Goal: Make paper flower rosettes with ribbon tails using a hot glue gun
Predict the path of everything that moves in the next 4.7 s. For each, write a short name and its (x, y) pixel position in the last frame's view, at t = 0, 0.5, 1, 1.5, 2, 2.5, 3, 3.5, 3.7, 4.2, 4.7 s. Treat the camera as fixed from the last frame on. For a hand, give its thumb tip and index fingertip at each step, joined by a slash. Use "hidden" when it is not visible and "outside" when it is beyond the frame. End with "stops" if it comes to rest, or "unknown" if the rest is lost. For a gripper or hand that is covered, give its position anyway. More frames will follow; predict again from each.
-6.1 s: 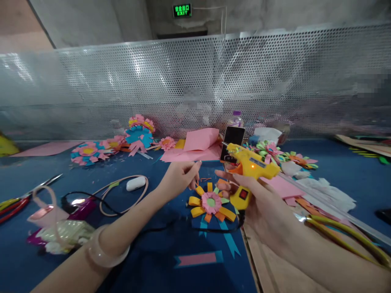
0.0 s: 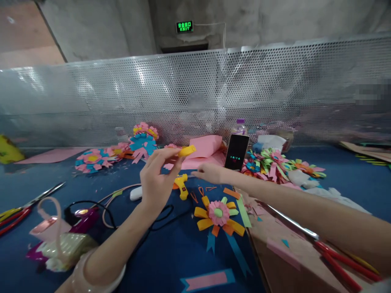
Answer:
yellow paper loop: (187, 151) (205, 174) (205, 176) (223, 194) (227, 196) (222, 188) (203, 180) (208, 184) (208, 185) stops
pink paper flower with green loops: (218, 212) (220, 212) (219, 211) (230, 188) (231, 186) (233, 183) (232, 191) (225, 199) stops
left hand: (182, 160)/(182, 151) (201, 176)/(203, 173) (202, 179)/(204, 175) (217, 197)/(218, 189) (221, 199)/(222, 192) (217, 191)/(216, 186) (197, 179)/(200, 174) (203, 187)/(210, 180) (203, 188)/(210, 181) (205, 188)/(211, 182) (205, 189)/(212, 185)
right hand: (194, 178)/(198, 179) (227, 211)/(230, 208) (224, 201)/(227, 205) (236, 182)/(239, 187) (237, 181)/(237, 176) (236, 180)/(236, 187) (234, 189)/(237, 195) (230, 197)/(230, 200) stops

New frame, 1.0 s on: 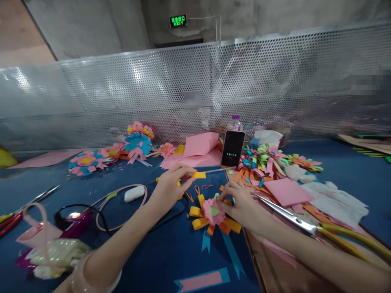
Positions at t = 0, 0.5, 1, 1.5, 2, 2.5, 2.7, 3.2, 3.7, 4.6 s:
yellow paper loop: (199, 175) (215, 194) (219, 195) (215, 188) (195, 180) (200, 184) (201, 184) (201, 186) stops
pink paper flower with green loops: (214, 211) (221, 188) (222, 186) (226, 182) (224, 190) (218, 199) stops
left hand: (195, 178)/(197, 174) (208, 197)/(210, 189) (214, 199)/(215, 191) (209, 191)/(209, 185) (190, 179)/(193, 174) (195, 187)/(203, 180) (196, 188)/(203, 181) (197, 188)/(204, 182) (197, 189)/(204, 184) (198, 190)/(205, 185)
right hand: (219, 200)/(223, 203) (230, 181)/(232, 185) (230, 179)/(230, 174) (229, 179)/(230, 186) (228, 188)/(231, 193) (224, 196)/(224, 199) (224, 196)/(224, 199) (224, 196)/(224, 200) (224, 197)/(226, 202) (224, 196)/(228, 203)

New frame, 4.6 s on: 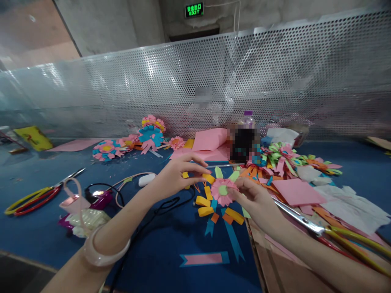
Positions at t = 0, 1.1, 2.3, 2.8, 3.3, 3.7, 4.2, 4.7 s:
yellow paper loop: (208, 177) (211, 179) (212, 183) (213, 185) (213, 185) (215, 186) (218, 164) (212, 173)
pink paper flower with green loops: (223, 190) (231, 188) (229, 185) (229, 186) (228, 187) (228, 187) (229, 183) (224, 190)
left hand: (205, 179)/(211, 176) (202, 161)/(209, 156) (218, 186)/(210, 182) (219, 189)/(210, 185) (220, 190)/(217, 187) (217, 178)/(216, 180) (224, 196)/(221, 173) (222, 186)/(218, 180)
right hand: (230, 187)/(232, 194) (251, 199)/(240, 200) (250, 203)/(235, 196) (253, 201)/(236, 197) (253, 198)/(236, 197) (242, 197)/(236, 196) (236, 185)/(236, 184) (228, 188)/(230, 193)

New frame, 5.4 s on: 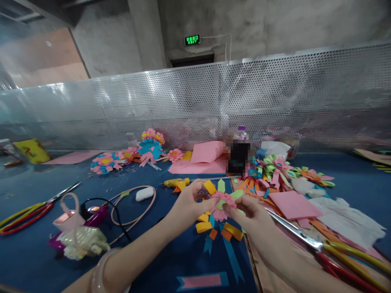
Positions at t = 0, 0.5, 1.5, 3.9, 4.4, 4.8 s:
yellow paper loop: (210, 187) (210, 189) (213, 216) hidden hidden (243, 265)
pink paper flower with green loops: (222, 205) (223, 204) (231, 215) hidden (271, 275) (263, 265)
left hand: (220, 199)/(217, 195) (221, 200)/(219, 197) (221, 223)/(222, 214) unknown
right hand: (225, 203)/(229, 211) (228, 204)/(227, 206) (245, 219)/(241, 217) unknown

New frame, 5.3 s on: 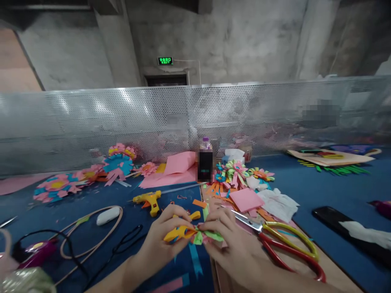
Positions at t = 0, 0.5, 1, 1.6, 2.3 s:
yellow paper loop: (182, 233) (188, 225) (195, 215) (191, 213) (184, 206)
pink paper flower with green loops: (202, 236) (204, 236) (204, 230) (198, 233) (189, 224)
left hand: (190, 234)/(195, 233) (192, 233)/(193, 230) (197, 232)/(194, 229) (193, 216)/(189, 214) (191, 214)/(185, 203)
right hand: (206, 239)/(198, 233) (199, 235)/(196, 232) (201, 221)/(205, 227) (198, 226)/(200, 227) (200, 222)/(200, 214)

